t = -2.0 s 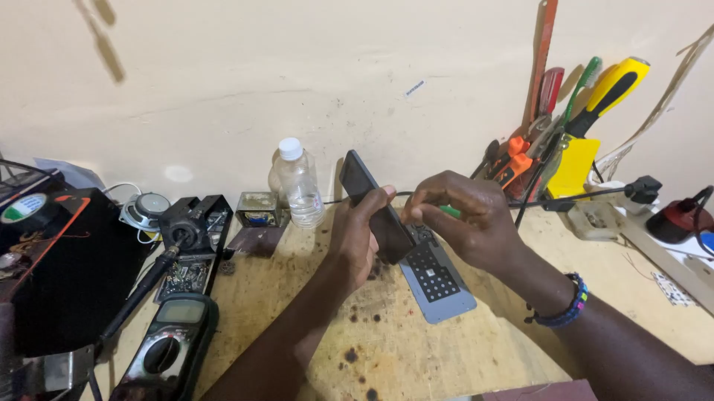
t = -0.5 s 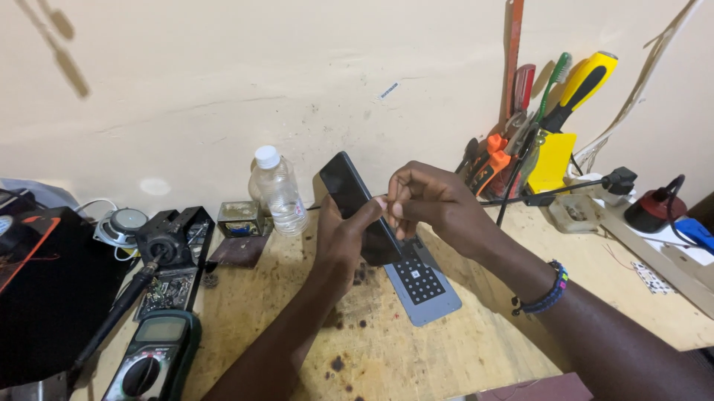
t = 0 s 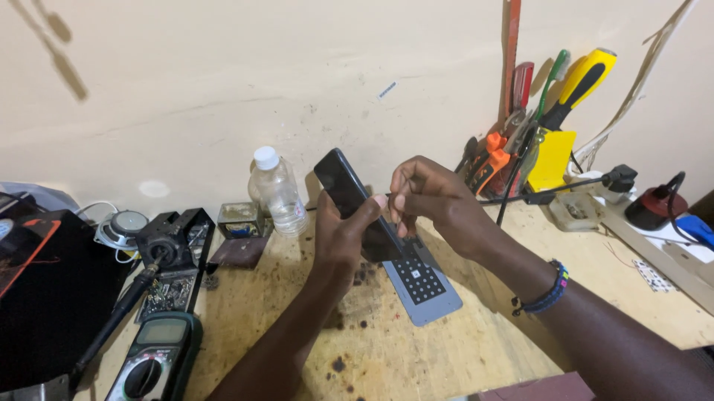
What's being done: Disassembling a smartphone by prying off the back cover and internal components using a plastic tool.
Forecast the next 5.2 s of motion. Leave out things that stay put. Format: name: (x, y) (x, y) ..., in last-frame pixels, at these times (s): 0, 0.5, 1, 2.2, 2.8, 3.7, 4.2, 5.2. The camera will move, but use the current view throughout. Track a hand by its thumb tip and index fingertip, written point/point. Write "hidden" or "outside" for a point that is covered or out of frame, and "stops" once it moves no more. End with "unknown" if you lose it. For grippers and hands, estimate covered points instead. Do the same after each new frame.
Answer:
black smartphone: (358, 206) (356, 209) (355, 211) (353, 213) (350, 212) (354, 208) (352, 201) (346, 198)
left hand: (391, 193)/(366, 186) (374, 180)/(366, 189) (375, 182)/(362, 189) (362, 189)/(355, 200) (377, 182)/(356, 189) (384, 180)/(369, 184) (386, 178)/(358, 180) (380, 181)/(345, 175)
right hand: (395, 202)/(385, 191) (398, 199)/(394, 184) (399, 205)/(396, 196) (392, 204)/(390, 196) (398, 220)/(390, 214) (388, 234)/(385, 230) (400, 208)/(392, 199) (402, 212)/(386, 221)

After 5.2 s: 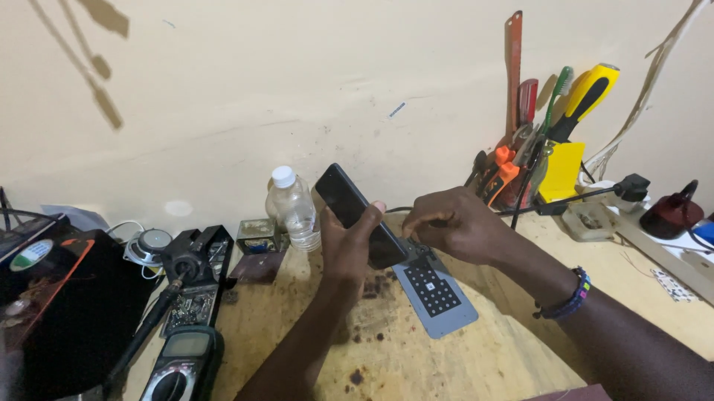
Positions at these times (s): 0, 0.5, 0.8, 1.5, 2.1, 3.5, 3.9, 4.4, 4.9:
black smartphone: (360, 216) (367, 220) (368, 219) (330, 198) (328, 202) (329, 206) stops
thin metal ejector pin: hidden hidden hidden (387, 198) (395, 216) (393, 218) (390, 222) (394, 209) (398, 197)
left hand: (394, 199)/(359, 194) (401, 201)/(378, 197) (395, 202)/(374, 197) (370, 190)/(321, 189) (363, 180)/(325, 179) (372, 181)/(320, 184) (373, 186)/(317, 190) (368, 178)/(308, 189) (367, 180)/(306, 189)
right hand: (416, 228)/(400, 237) (412, 244)/(401, 240) (410, 244)/(399, 243) (404, 226)/(390, 198) (405, 212)/(400, 201) (405, 215)/(400, 207) (400, 220)/(392, 212) (382, 234)/(382, 233) (414, 210)/(410, 207)

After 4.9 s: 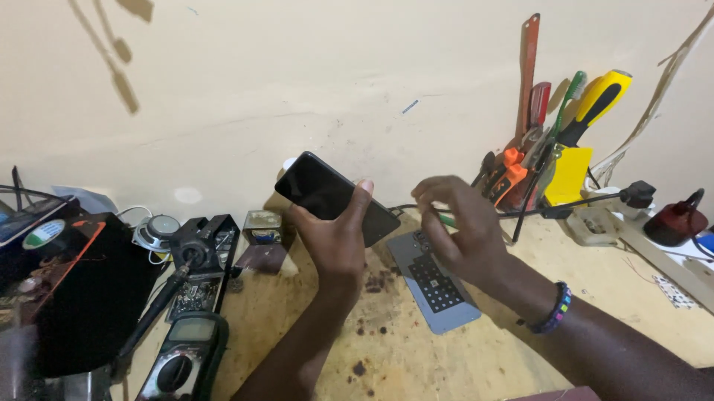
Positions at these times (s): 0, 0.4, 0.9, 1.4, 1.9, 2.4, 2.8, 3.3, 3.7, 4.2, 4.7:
black smartphone: (337, 200) (343, 200) (344, 202) (350, 198) (380, 211) (380, 223) (372, 220) (390, 246) (394, 244) (367, 214) (362, 213)
small SIM card tray: (396, 213) (403, 218) (405, 219) (414, 246) (409, 261) stops
left hand: (379, 174)/(318, 181) (382, 184)/(329, 191) (382, 186)/(326, 194) (389, 186)/(337, 186) (391, 211)/(386, 176) (377, 207)/(419, 188) (370, 202)/(413, 189) (416, 234)/(417, 221) (436, 234)/(400, 205) (397, 193)/(363, 177) (393, 194)/(323, 178)
right hand: (423, 206)/(420, 203) (416, 203)/(399, 211) (417, 208)/(416, 209) (421, 230)/(405, 223) (438, 222)/(418, 215) (443, 196)/(444, 189) (444, 211)/(433, 198) (412, 234)/(394, 176) (415, 216)/(402, 185) (394, 239)/(381, 236) (394, 244)/(384, 242)

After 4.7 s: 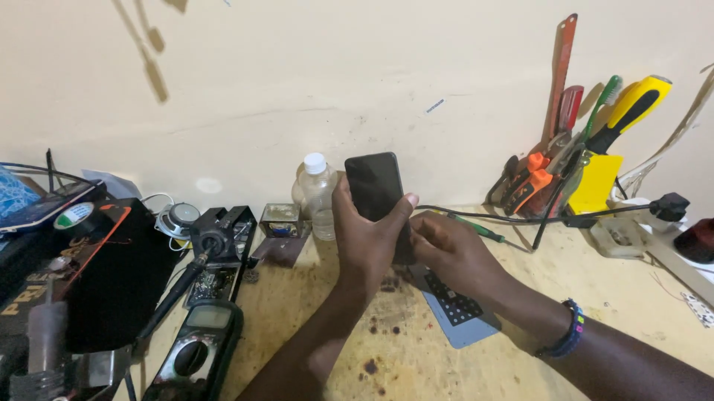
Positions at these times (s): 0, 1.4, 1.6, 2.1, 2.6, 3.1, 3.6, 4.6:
left hand: (418, 189)/(345, 171) (411, 193)/(338, 176) (410, 195)/(340, 178) (407, 189)/(366, 182) (413, 185)/(394, 183) (404, 184)/(372, 173) (395, 178)/(368, 172) (405, 185)/(365, 174)
right hand: (413, 241)/(403, 238) (407, 237)/(391, 233) (414, 232)/(396, 226) (418, 205)/(401, 202) (407, 190)/(396, 185) (406, 201)/(396, 193) stops

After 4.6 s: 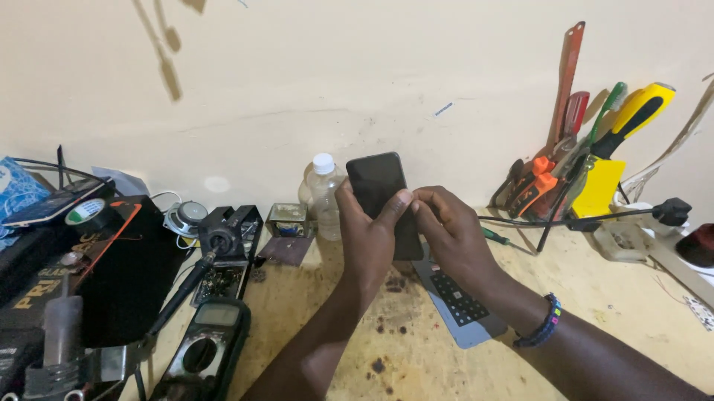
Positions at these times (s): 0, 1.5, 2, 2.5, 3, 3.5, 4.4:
black smartphone: (385, 207) (371, 188) (364, 181) (352, 188) (351, 189) (361, 193) (385, 206)
left hand: (414, 188)/(373, 177) (375, 160)/(361, 163) (367, 154)/(355, 157) (365, 154)/(330, 155) (358, 171)/(321, 171) (385, 167)/(329, 160) (415, 188)/(383, 173)
right hand: (415, 199)/(404, 199) (415, 213)/(398, 206) (413, 225)/(398, 211) (410, 226)/(395, 210) (405, 221)/(391, 204) (405, 223)/(390, 192) (418, 226)/(398, 204)

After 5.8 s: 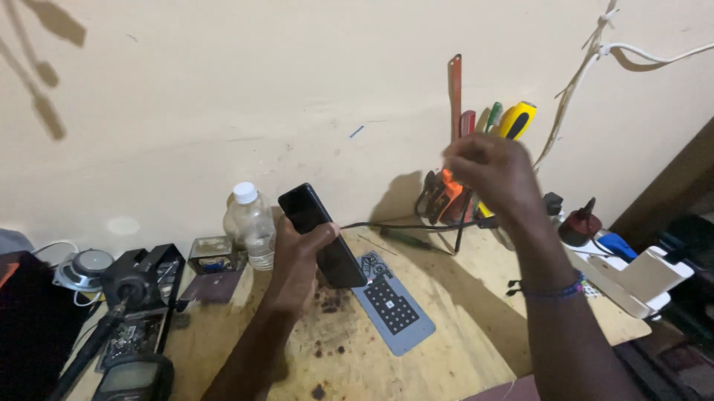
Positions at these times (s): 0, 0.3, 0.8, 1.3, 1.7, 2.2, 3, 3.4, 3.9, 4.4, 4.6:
thin black cable: (463, 216) (468, 210) (465, 206) (511, 204) (492, 216) (481, 216) (496, 215) (499, 217) (484, 217) (474, 217) (475, 216)
right hand: (446, 167)/(442, 162) (473, 195)/(472, 183) (488, 189)/(475, 183) (501, 186)/(510, 172) (479, 205)/(473, 183) (470, 189)/(473, 186) (493, 181)/(477, 174) (496, 186)/(473, 176) (479, 178)/(477, 177) (481, 184)/(473, 186) (484, 184)/(476, 183)

